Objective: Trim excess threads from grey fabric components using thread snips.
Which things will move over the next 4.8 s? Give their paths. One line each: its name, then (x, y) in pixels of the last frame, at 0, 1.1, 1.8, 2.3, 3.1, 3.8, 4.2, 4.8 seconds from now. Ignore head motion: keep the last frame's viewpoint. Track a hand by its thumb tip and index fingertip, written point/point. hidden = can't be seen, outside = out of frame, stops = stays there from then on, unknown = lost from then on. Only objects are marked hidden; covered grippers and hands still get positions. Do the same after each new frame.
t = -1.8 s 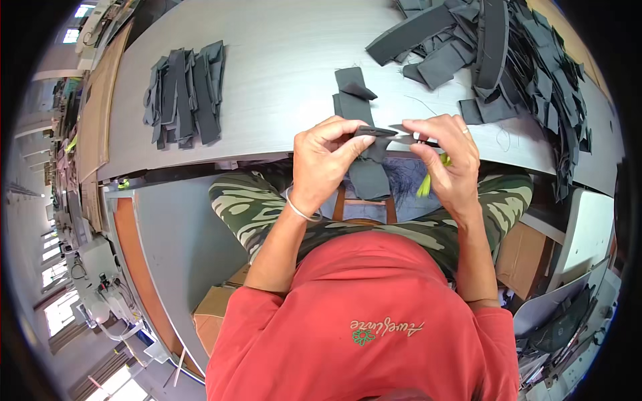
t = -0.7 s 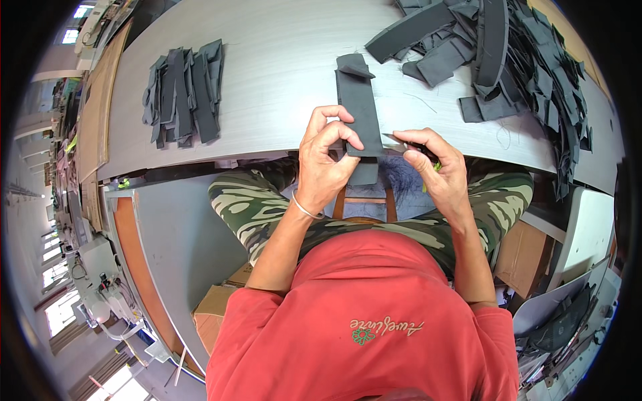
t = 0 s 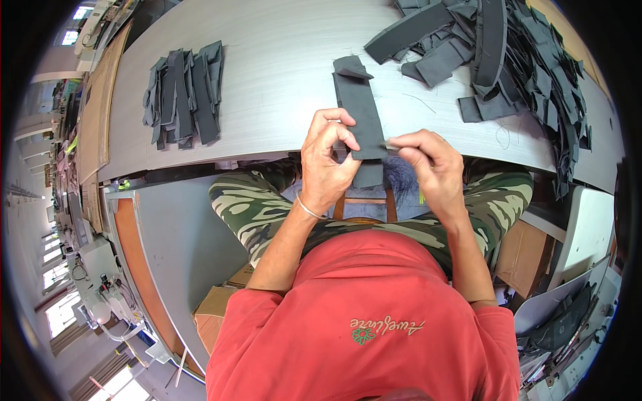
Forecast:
thread snips with neon yellow cord: (399, 148) (388, 168) (403, 128) (382, 131) (405, 126) (422, 125) (407, 143) (388, 140)
grey fabric collar strip: (361, 118) (363, 112) (372, 118) (379, 117) (380, 114) (373, 107) (373, 108) (365, 109)
left hand: (355, 154)/(351, 149) (363, 133)/(363, 121) (376, 142)/(370, 125) (383, 147)/(376, 137) (385, 119)/(368, 82) (384, 119)/(360, 92) (382, 123)/(360, 96) (371, 131)/(356, 98)
right hand: (400, 153)/(394, 144) (384, 176)/(377, 154) (406, 134)/(406, 123) (386, 138)/(386, 125) (390, 133)/(390, 94) (412, 136)/(415, 110) (412, 145)/(406, 136) (396, 146)/(394, 137)

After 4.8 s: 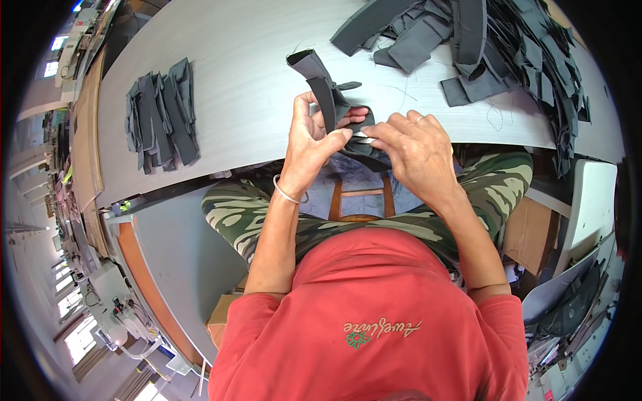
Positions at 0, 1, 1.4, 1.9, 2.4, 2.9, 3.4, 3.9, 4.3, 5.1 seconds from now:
thread snips with neon yellow cord: (367, 136) (434, 121) (368, 158) (393, 150) (386, 162) (437, 121) (442, 96) (446, 74) (467, 91) (395, 69)
grey fabric collar strip: (336, 108) (331, 108) (327, 109) (328, 115) (330, 115) (278, 98) (182, 109) (158, 125) stops
grey fabric collar strip: (369, 22) (369, 22) (369, 22) (369, 22) (369, 22) (369, 22) (369, 22) outside (320, 57) (313, 77)
left hand: (347, 130)/(328, 96) (350, 135)/(325, 97) (347, 136)/(325, 95) (336, 143)/(321, 97) (343, 142)/(322, 98) (279, 97)/(251, 73) (164, 72)/(150, 67) (383, 22)/outside (338, 63)/(324, 53) (323, 72)/(321, 64)
right hand: (377, 142)/(373, 133) (417, 124)/(415, 140) (357, 166)/(353, 157) (368, 149)/(369, 158) (372, 164)/(375, 160) (427, 121)/(427, 123) (450, 86)/(460, 63) (448, 87)/(455, 61) (451, 87)/(464, 64) (399, 72)/(398, 66)

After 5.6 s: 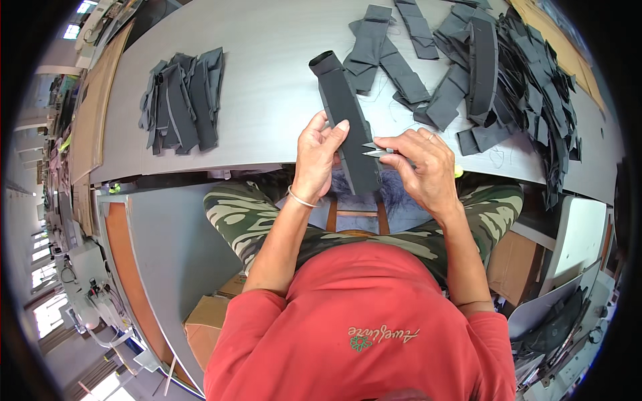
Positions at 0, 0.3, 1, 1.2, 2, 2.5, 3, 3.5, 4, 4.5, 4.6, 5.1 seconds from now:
thread snips with neon yellow cord: (381, 150) (398, 149) (369, 104) (361, 98) (372, 129) (388, 113) (365, 166) (368, 166) (365, 170) (373, 158) (426, 119) (463, 114)
grey fabric collar strip: (346, 122) (348, 126) (324, 131) (324, 131) (340, 128) (357, 141) (348, 129) (346, 130) (356, 132) (358, 136) (371, 145) (374, 140)
left hand: (345, 121)/(345, 112) (335, 128)/(343, 118) (311, 136)/(320, 119) (311, 137)/(320, 119) (337, 138)/(333, 122) (355, 150)/(350, 137) (351, 142)/(346, 132) (347, 137)/(342, 127) (352, 141)/(348, 132) (351, 141)/(349, 122) (358, 148)/(359, 122) (311, 122)/(327, 104)
right hand: (383, 158)/(383, 145) (390, 154)/(390, 144) (370, 110)/(368, 98) (359, 105)/(356, 92) (374, 136)/(373, 122) (383, 118)/(381, 111) (371, 172)/(368, 160) (374, 171)/(375, 162) (370, 175)/(367, 164) (374, 174)/(371, 157) (400, 129)/(408, 97) (441, 106)/(437, 109)

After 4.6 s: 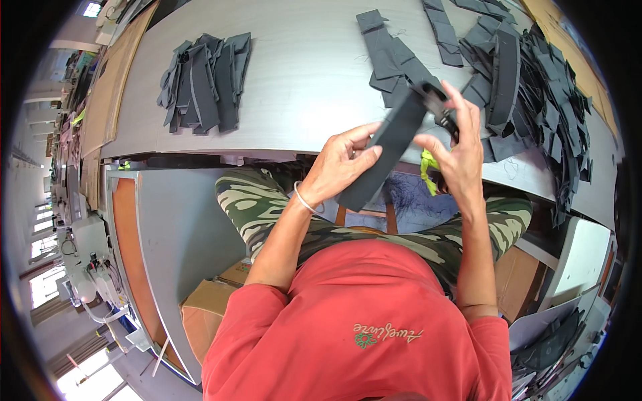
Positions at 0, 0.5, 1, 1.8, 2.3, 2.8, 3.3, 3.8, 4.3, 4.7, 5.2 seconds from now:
thread snips with neon yellow cord: (446, 122) (481, 122) (429, 146) (424, 132) (421, 140) (425, 135) (388, 168) (419, 156) (484, 131) (459, 128) (412, 148)
grey fabric collar strip: (391, 142) (393, 139) (375, 103) (380, 114) (377, 114) (383, 118) (383, 114) (387, 120) (409, 129) (400, 132) (394, 132)
left hand: (379, 144)/(381, 119) (334, 114)/(351, 99) (389, 133)/(391, 106) (384, 148)/(386, 130) (382, 144)/(385, 125) (389, 151)/(389, 137) (381, 145)/(383, 123) (393, 154)/(390, 131) (392, 170)/(393, 148) (384, 152)/(384, 129) (380, 143)/(379, 124)
right hand: (420, 129)/(432, 99) (461, 112)/(457, 115) (402, 150)/(397, 142) (419, 135)/(417, 122) (414, 144)/(413, 129) (422, 141)/(422, 128) (396, 173)/(392, 157) (399, 161)/(400, 134) (454, 130)/(439, 124) (436, 117)/(441, 98) (416, 159)/(415, 135)

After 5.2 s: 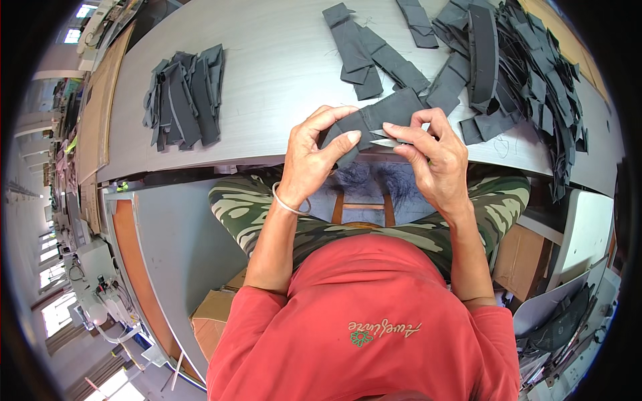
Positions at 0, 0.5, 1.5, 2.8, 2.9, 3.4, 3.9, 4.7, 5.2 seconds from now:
thread snips with neon yellow cord: (391, 138) (398, 135) (384, 170) (391, 166) (387, 166) (403, 161) (408, 161) (410, 190) (432, 137)
grey fabric collar strip: (371, 124) (370, 127) (372, 109) (369, 107) (369, 107) (368, 107) (364, 105) (375, 100) (367, 171)
left hand: (357, 138)/(355, 118) (358, 143)/(358, 126) (358, 148)/(345, 106) (382, 138)/(377, 119) (382, 140)/(378, 120) (379, 139)/(376, 121) (376, 135)/(371, 118) (389, 140)/(385, 119) (393, 143)/(400, 123)
right hand: (397, 149)/(392, 125) (398, 142)/(395, 124) (388, 174)/(372, 151) (390, 174)/(395, 159) (391, 174)/(396, 163) (402, 171)/(407, 157) (407, 168)/(411, 157) (405, 179)/(400, 163) (404, 129)/(401, 130)

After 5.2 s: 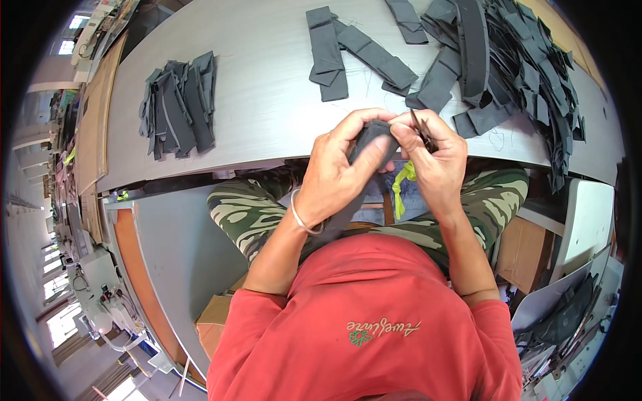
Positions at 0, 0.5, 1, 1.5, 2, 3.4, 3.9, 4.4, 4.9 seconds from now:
thread snips with neon yellow cord: (423, 133) (406, 128) (397, 126) (399, 123) (405, 131) (364, 169) (384, 159) (385, 176) (386, 202)
grey fabric collar strip: (359, 170) (347, 185) (349, 186) (352, 186) (366, 188) (357, 195) (356, 199) (352, 205) (352, 209)
left hand: (384, 141)/(391, 121) (359, 131)/(372, 132) (367, 138)/(375, 137) (365, 132)/(371, 124) (352, 127)/(374, 131) (349, 128)/(361, 135) (350, 118)/(358, 143) (356, 126)/(350, 157) (340, 132)/(353, 151)
right hand: (395, 126)/(392, 127) (403, 137)/(401, 116) (396, 136)/(395, 116) (397, 133)/(394, 114) (398, 141)/(389, 123) (363, 179)/(363, 161) (376, 170)/(378, 151) (374, 182)/(369, 168) (373, 208)/(359, 195)

